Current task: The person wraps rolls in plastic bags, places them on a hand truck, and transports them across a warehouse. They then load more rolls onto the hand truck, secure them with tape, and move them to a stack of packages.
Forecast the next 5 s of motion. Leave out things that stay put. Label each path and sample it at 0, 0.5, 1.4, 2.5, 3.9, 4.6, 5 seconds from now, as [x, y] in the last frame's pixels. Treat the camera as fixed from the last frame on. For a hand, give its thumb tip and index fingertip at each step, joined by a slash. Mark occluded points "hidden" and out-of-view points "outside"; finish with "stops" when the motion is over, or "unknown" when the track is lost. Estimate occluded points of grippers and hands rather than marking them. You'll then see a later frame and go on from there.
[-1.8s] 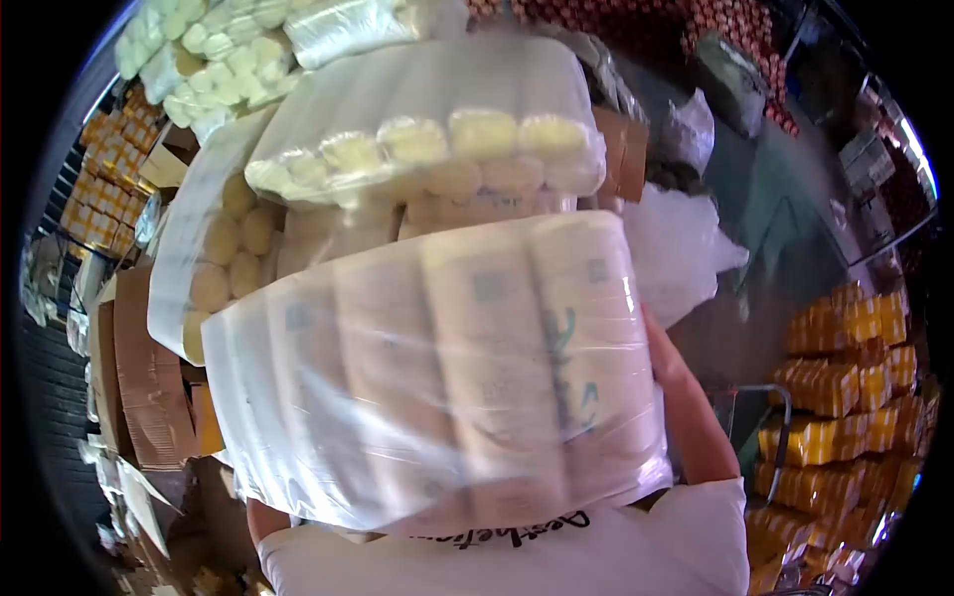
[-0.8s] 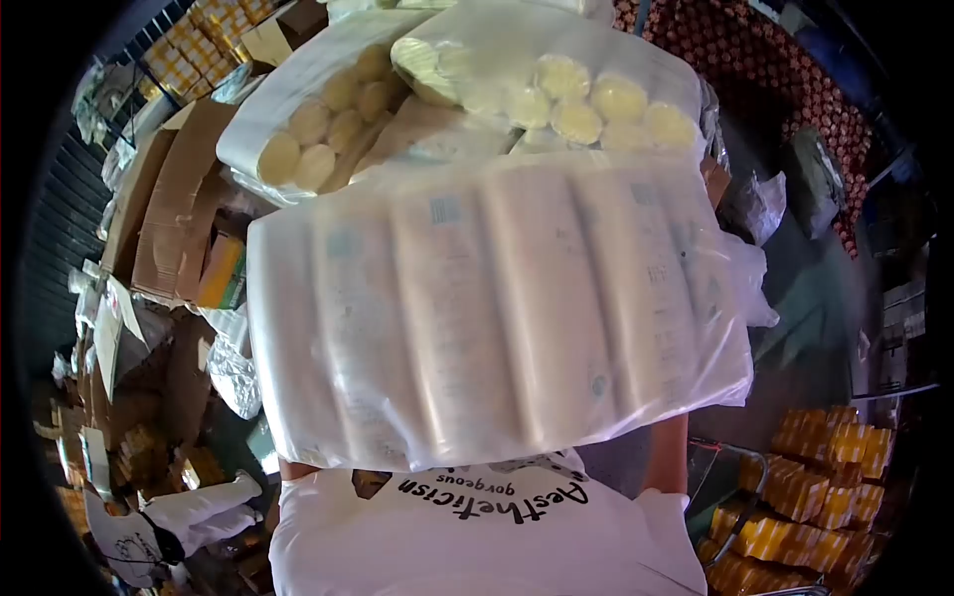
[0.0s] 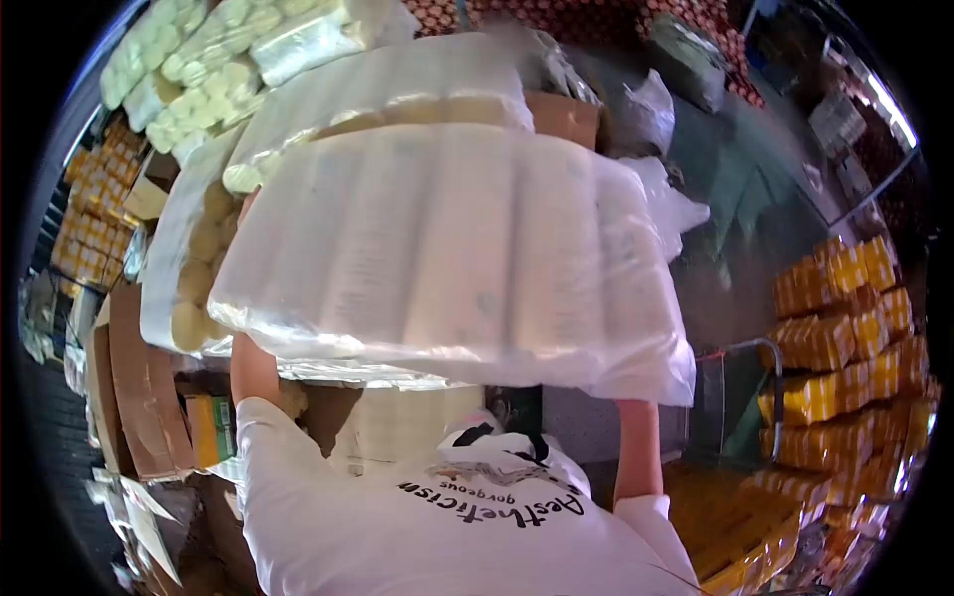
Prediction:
plastic-wrapped pack of rolls: [455, 256] [478, 259] [497, 294] [432, 268] [373, 258] [648, 366] [630, 406]
left hand: [262, 237]/[262, 224] [205, 300]/[193, 281] [650, 405]/[637, 419] [268, 323]/[271, 298] [252, 327]/[248, 316] [647, 480]/[640, 480] [586, 413]/[584, 412]
right hand: [641, 339]/[634, 319] [667, 332]/[661, 313] [659, 262]/[653, 263] [665, 286]/[648, 277] [288, 212]/[294, 200] [700, 251]/[735, 264] [654, 411]/[651, 411]

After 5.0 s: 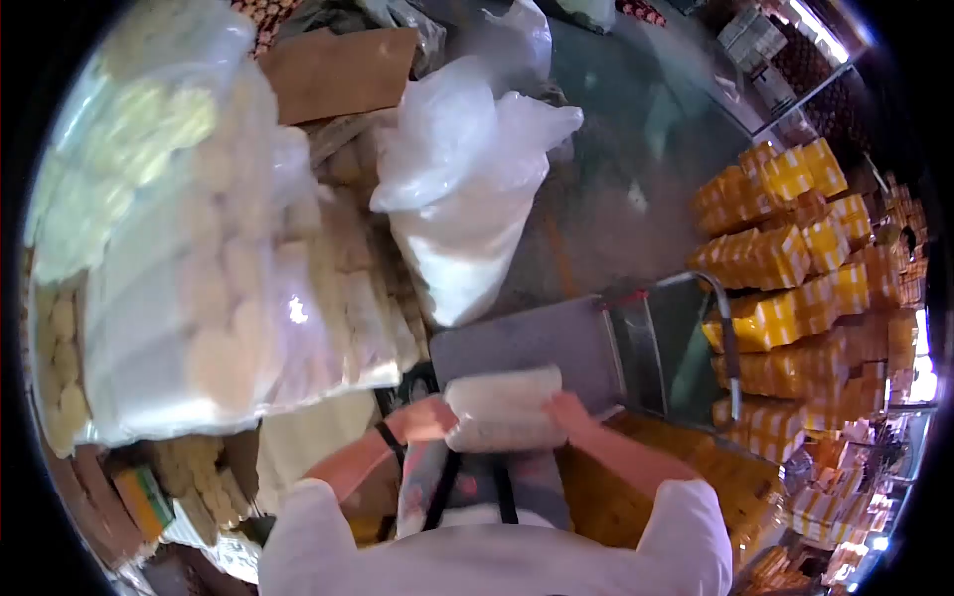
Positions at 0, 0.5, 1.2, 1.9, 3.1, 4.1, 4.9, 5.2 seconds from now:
plastic-wrapped pack of rolls: [504, 410] [555, 430] [531, 404] [587, 361] [718, 328] stops
left hand: [446, 426]/[443, 426] [520, 407]/[519, 409] [564, 383]/[567, 391] [675, 311]/[675, 308] [367, 408]/[372, 410] [436, 381]/[436, 386] [463, 354]/[461, 358] [467, 349]/[465, 352]
right hand: [543, 407]/[541, 405] [609, 382]/[607, 387] [632, 407]/[626, 412] [683, 386]/[681, 386] [565, 467]/[563, 469] [578, 507]/[572, 507] [535, 514]/[528, 515] [595, 507]/[588, 506]

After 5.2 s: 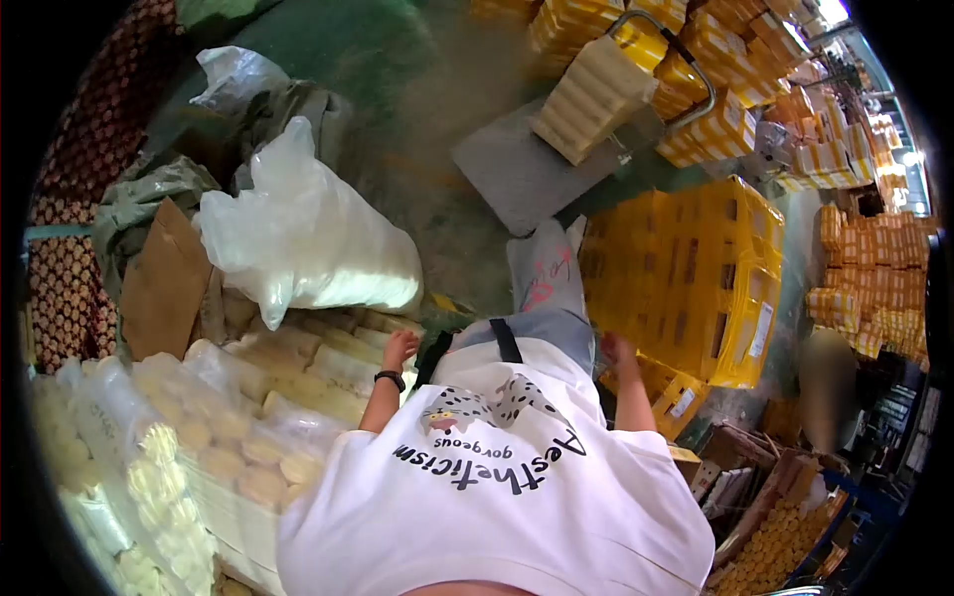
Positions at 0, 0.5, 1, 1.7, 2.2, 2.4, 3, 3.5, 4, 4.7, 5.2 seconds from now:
plastic-wrapped pack of rolls: [593, 100] [593, 100] [593, 100] [593, 100] [593, 100] [593, 100] [593, 100] [704, 133] [765, 101] stops
gray platform hand truck: [532, 164] [532, 164] [532, 164] [549, 56] [623, 31] [640, 30] [707, 57] [731, 87] [727, 89] [735, 89] [748, 72]
left hand: [410, 330]/[411, 332] [459, 291]/[460, 292] [489, 135]/[492, 140] [608, 97]/[605, 100] [684, 86]/[672, 72] [694, 93]/[682, 78] [745, 150]/[731, 130] [736, 147]/[731, 150] [643, 103]/[640, 107] [601, 85]/[595, 90] [631, 58]/[626, 63]
right hand: [608, 331]/[603, 335] [620, 191]/[617, 196] [644, 209]/[638, 210] [663, 104]/[666, 112] [668, 95]/[663, 98] [676, 111]/[675, 117] [746, 143]/[736, 152] [751, 171]/[752, 179] [749, 166]/[748, 171] [773, 183]/[773, 186] [784, 206]/[788, 211]

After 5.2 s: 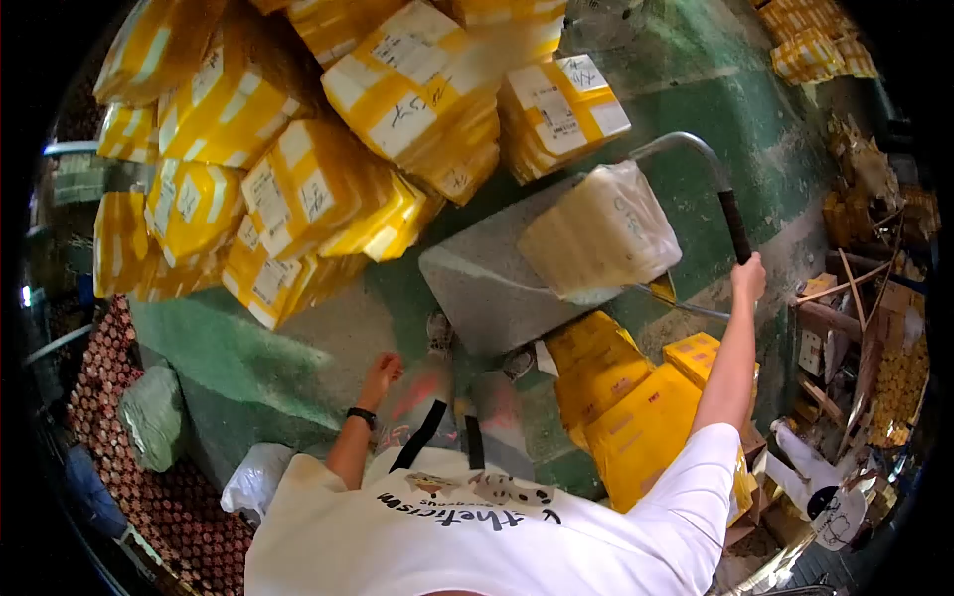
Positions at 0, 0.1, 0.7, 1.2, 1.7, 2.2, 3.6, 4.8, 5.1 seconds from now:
gray platform hand truck: [514, 271] [522, 260] [540, 171] [540, 171] [540, 171] [540, 171] [844, 157] [850, 145] [865, 144]
left hand: [394, 359]/[398, 360] [380, 350]/[384, 353] [362, 309]/[367, 312] [393, 254]/[395, 258] [392, 245]/[395, 250] [431, 233]/[431, 240] [813, 199]/[812, 202] [854, 267]/[851, 266] [854, 233]/[850, 230]
right hand: [741, 263]/[752, 257] [752, 258]/[763, 252] [690, 302]/[700, 292] [665, 324]/[665, 325] [626, 309]/[624, 307] [646, 250]/[639, 250] [856, 128]/[861, 121] [837, 149]/[839, 154] [848, 171]/[842, 169]

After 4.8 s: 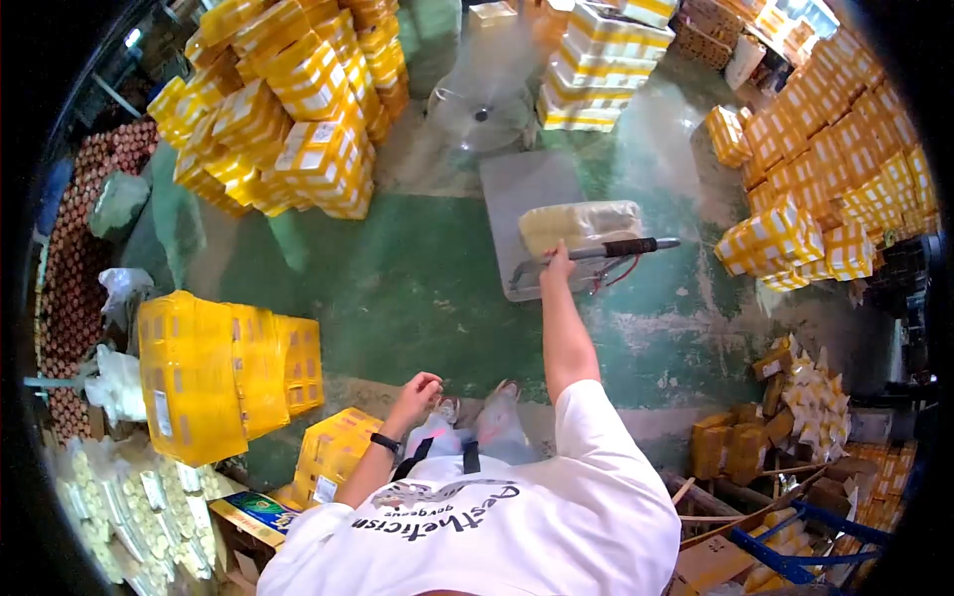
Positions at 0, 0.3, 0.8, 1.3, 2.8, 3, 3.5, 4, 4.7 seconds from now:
gray platform hand truck: [534, 209] [555, 205] [588, 226] [563, 299] [597, 452] [604, 456] [637, 441] [621, 451] [605, 442]
left hand: [435, 382]/[439, 381] [470, 339]/[467, 333] [564, 292]/[561, 288] [562, 386]/[558, 380] [521, 457]/[528, 452] [547, 453]/[553, 449] [594, 476]/[601, 471] [589, 475]/[594, 470] [549, 507]/[560, 501]
right hand: [559, 240]/[557, 247] [549, 266]/[548, 266] [641, 311]/[641, 304] [637, 385]/[638, 377] [504, 533]/[507, 529] [516, 527]/[515, 524] [588, 542]/[593, 538] [559, 548]/[561, 541] [544, 566]/[551, 562]

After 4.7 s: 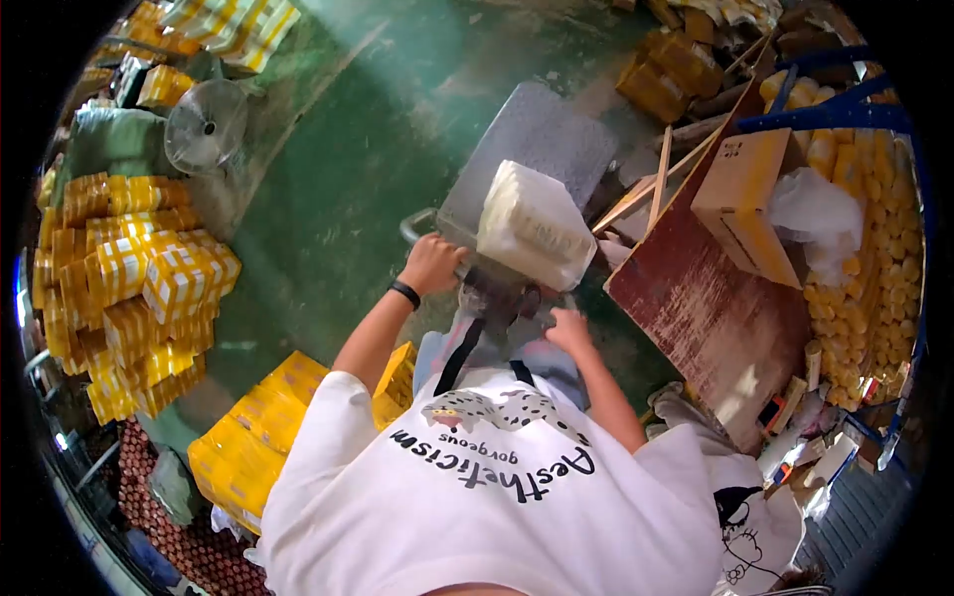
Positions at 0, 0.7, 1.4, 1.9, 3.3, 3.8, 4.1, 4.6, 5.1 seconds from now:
plastic-wrapped pack of rolls: [535, 225] [573, 212] [550, 203] [552, 220] [528, 224] [528, 224] [528, 224] [538, 233] [519, 197]
orange and blue tape dispenser: [772, 413] [772, 413] [772, 413] [772, 413] [662, 295] [630, 267] [626, 261] [566, 221] [562, 221]
left hand: [450, 273]/[456, 258] [514, 228]/[498, 220] [511, 220]/[504, 224] [513, 224]/[489, 214] [712, 383]/[708, 356] [563, 307]/[560, 284] [563, 343]/[570, 332] [493, 210]/[487, 203] [492, 220]/[492, 215]
right hand: [545, 331]/[553, 319] [555, 276]/[551, 248] [526, 254]/[519, 242] [742, 390]/[742, 388] [726, 388]/[711, 348] [633, 331]/[629, 305] [622, 317]/[619, 295] [552, 260]/[548, 239] [509, 260]/[517, 255]

